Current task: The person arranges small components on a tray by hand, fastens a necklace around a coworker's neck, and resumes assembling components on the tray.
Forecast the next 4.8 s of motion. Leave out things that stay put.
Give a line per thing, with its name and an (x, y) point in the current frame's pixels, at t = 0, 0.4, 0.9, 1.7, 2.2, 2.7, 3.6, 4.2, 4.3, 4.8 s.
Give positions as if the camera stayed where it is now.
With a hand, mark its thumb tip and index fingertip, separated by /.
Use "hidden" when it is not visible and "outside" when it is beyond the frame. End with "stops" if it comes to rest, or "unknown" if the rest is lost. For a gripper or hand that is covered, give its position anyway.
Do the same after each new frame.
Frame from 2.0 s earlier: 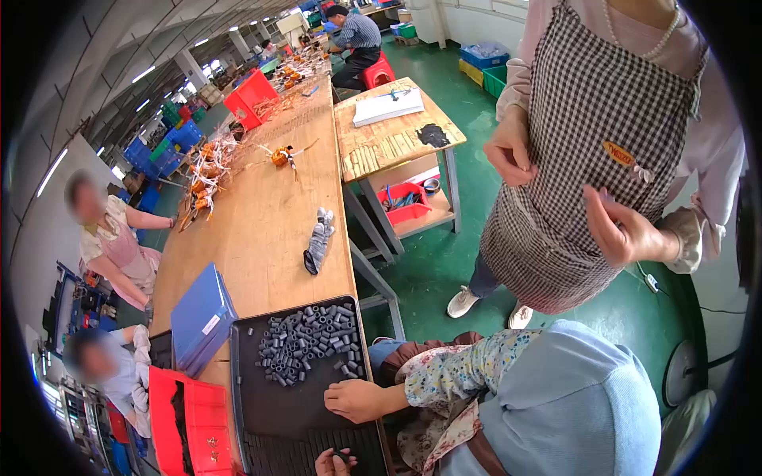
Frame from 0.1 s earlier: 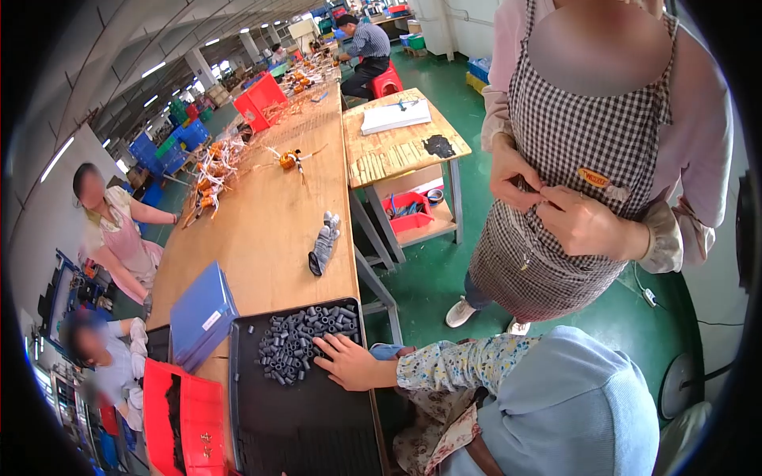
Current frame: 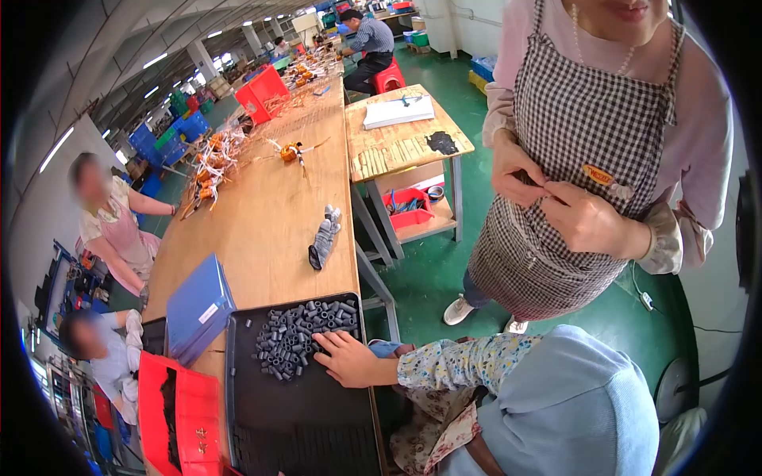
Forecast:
left hand: outside/(286, 475) (317, 472)/(306, 466) outside (328, 454)/(330, 460) (341, 442)/(346, 446) (341, 440)/(337, 438) (335, 441)/(337, 438) (348, 445)/(346, 441) (347, 445)/(343, 439) (314, 449)/(306, 440)
right hand: (331, 371)/(319, 355) (335, 377)/(321, 370) (340, 380)/(325, 372) (332, 419)/(331, 410) (339, 442)/(337, 431) (340, 439)/(335, 431) (342, 439)/(337, 439) (335, 443)/(333, 435) (337, 443)/(337, 434) (321, 401)/(317, 400)

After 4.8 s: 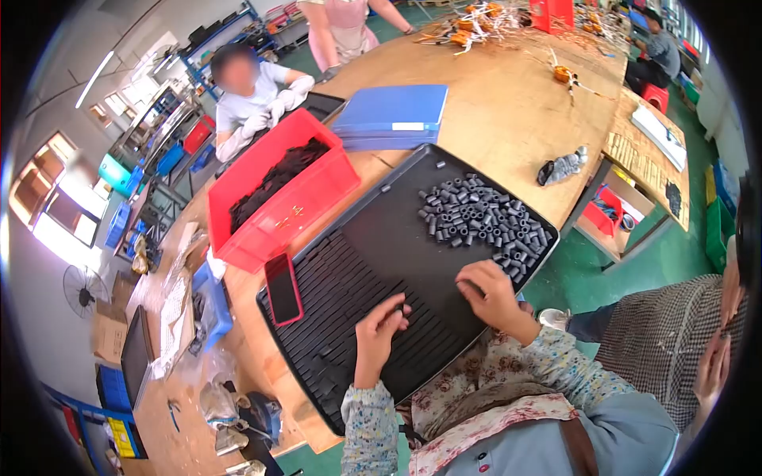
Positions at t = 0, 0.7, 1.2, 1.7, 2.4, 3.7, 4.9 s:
small flat black piece: hidden hidden hidden hidden hidden (392, 318) (414, 323)
left hand: (402, 314)/(404, 300) (366, 315)/(361, 299) (398, 390)/(353, 357) (397, 326)/(369, 295) (379, 403)/(368, 391) (402, 319)/(398, 322) (415, 329)/(415, 316)

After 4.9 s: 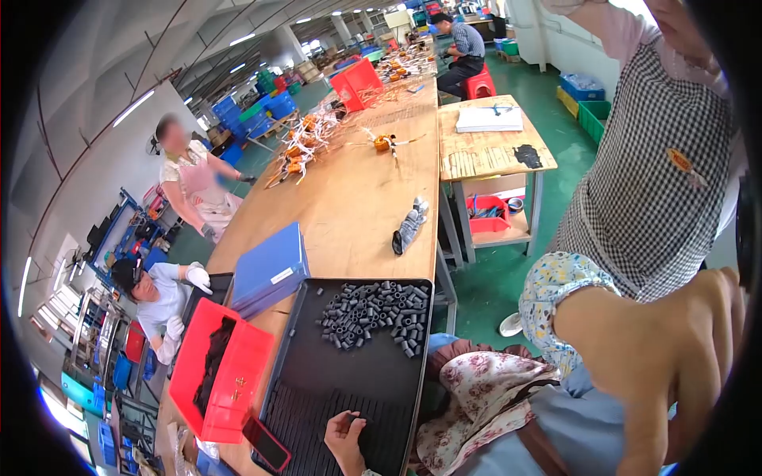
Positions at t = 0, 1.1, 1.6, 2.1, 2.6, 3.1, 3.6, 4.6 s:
small gray tube sleeve: hidden hidden hidden (352, 359) (345, 413) (350, 413) hidden hidden
left hand: (358, 419)/(353, 411) (365, 423)/(353, 417) (364, 422)/(355, 419) (361, 421)/(353, 415) (357, 422)/(351, 414) (352, 420)/(350, 412) (336, 427)/(323, 422) (327, 409)/(325, 416)

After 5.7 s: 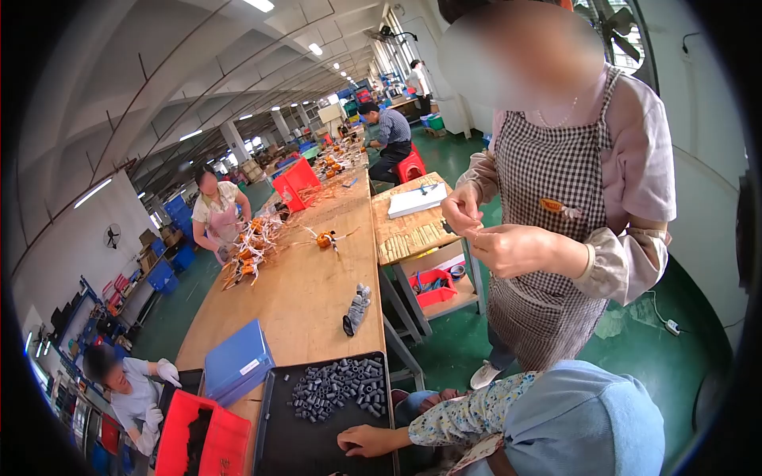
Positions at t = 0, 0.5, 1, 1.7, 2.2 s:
left hand: outside/(338, 473) outside/(345, 473) (344, 475)/(341, 473) outside outside
right hand: (349, 455)/(347, 448) (343, 466)/(342, 463) (342, 475)/(341, 471) (343, 460)/(338, 457) (298, 453)/(293, 452)

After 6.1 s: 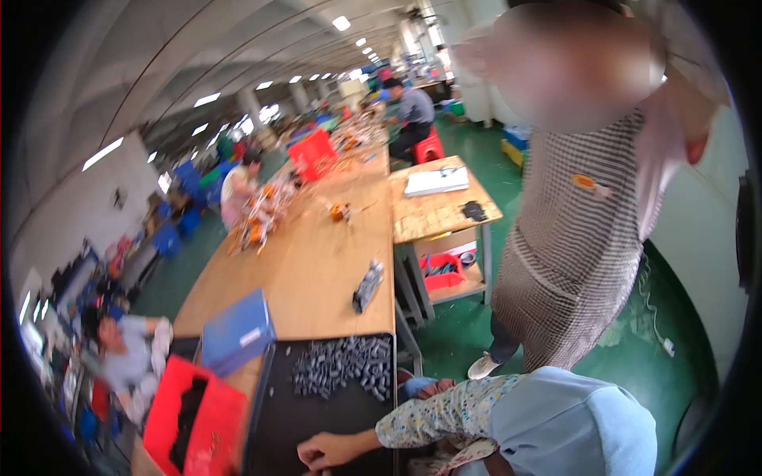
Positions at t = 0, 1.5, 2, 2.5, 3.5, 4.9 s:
thin gold necklace: hidden hidden hidden hidden (525, 224) (550, 205)
left hand: (324, 470)/(323, 467) (397, 465)/(398, 457) (612, 173)/(608, 167) (546, 432)/(553, 402) (492, 240)/(486, 237) (544, 215)/(539, 203)
right hand: (313, 471)/(314, 466) (489, 400)/(483, 385) (537, 400)/(515, 390) (623, 153)/(633, 117) (554, 223)/(547, 212) (561, 205)/(557, 193)

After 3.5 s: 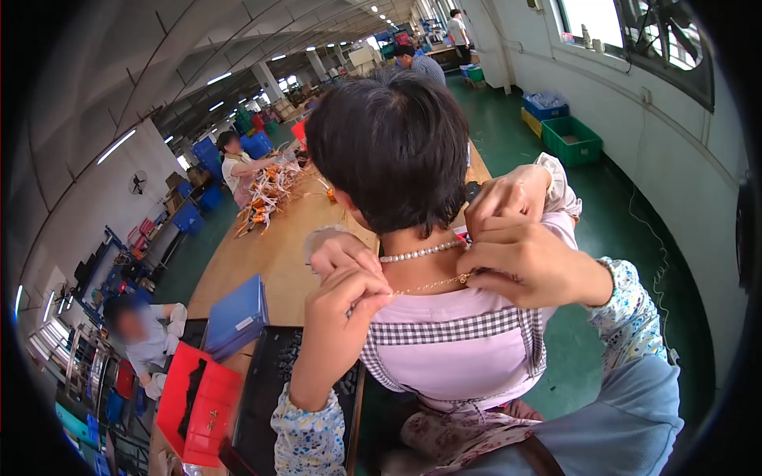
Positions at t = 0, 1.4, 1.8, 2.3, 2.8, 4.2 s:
thin gold necklace: (433, 284) (466, 271) (475, 282) (469, 279) (472, 287) hidden
left hand: (390, 298)/(383, 295) (451, 285)/(449, 266) (484, 299)/(464, 271) (458, 289)/(456, 277) (456, 296)/(458, 286) (456, 316)/(457, 314)
right hand: (476, 286)/(466, 275) (486, 269)/(479, 254) (492, 283)/(491, 269) (490, 283)/(483, 271) (483, 296)/(481, 280) (473, 314)/(471, 307)

